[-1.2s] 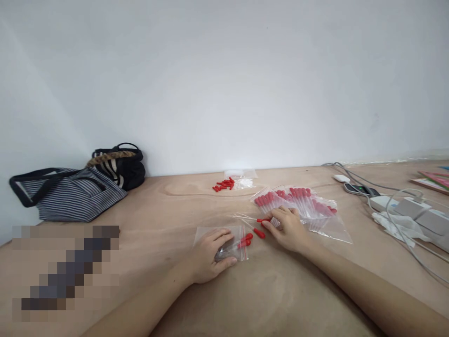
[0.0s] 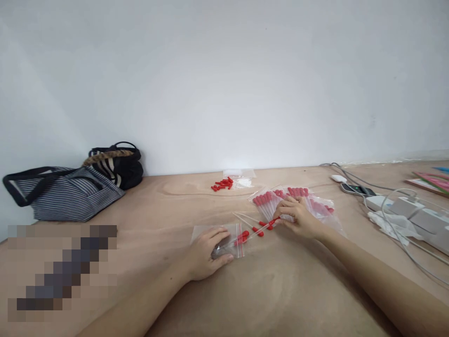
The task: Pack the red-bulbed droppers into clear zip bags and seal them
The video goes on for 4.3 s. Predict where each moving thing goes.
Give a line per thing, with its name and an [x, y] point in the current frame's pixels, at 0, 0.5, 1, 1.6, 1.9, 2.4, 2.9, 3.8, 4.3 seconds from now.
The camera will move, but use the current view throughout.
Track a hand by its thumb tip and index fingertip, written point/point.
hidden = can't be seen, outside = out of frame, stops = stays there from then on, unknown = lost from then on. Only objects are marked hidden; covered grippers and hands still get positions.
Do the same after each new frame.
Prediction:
red-bulbed dropper: [261, 229] [260, 231] [236, 245] [232, 247] [232, 247] [232, 247] [232, 247] hidden hidden
pair of red-bulbed droppers: [250, 223] [250, 223] [250, 223] [253, 225] [254, 226] [266, 224] [263, 229] [240, 233] [234, 234]
right hand: [275, 222]/[274, 223] [273, 224]/[272, 225] [244, 240]/[244, 240] [261, 234]/[259, 231] [264, 234]/[260, 232] [279, 226]/[274, 228] [274, 231]/[269, 233] [252, 243]/[247, 223] [242, 230]/[236, 233]

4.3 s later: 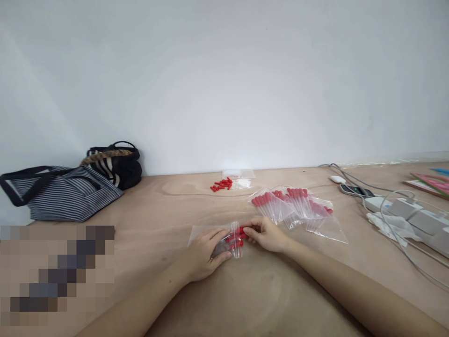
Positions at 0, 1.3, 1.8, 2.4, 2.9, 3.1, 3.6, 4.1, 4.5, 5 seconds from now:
clear zip bag: [218, 240] [225, 244] [225, 244] [231, 240] [231, 241] [231, 241] stops
left hand: [229, 254]/[233, 232] [230, 263]/[227, 231] [230, 263]/[228, 231] [228, 253]/[230, 232] stops
right hand: [242, 231]/[236, 234] [240, 237]/[233, 224] [237, 233]/[232, 228] [253, 233]/[240, 227] [248, 249]/[241, 232] [246, 242]/[239, 233] [247, 234]/[241, 229] [250, 225]/[252, 224] [255, 247]/[256, 242] [244, 239]/[250, 247]

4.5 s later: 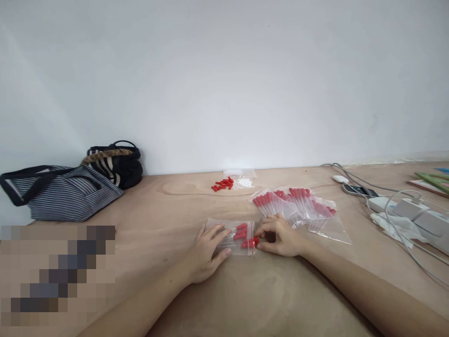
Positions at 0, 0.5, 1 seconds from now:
right hand: [257, 248]/[258, 243] [246, 239]/[252, 248] [243, 247]/[250, 250]

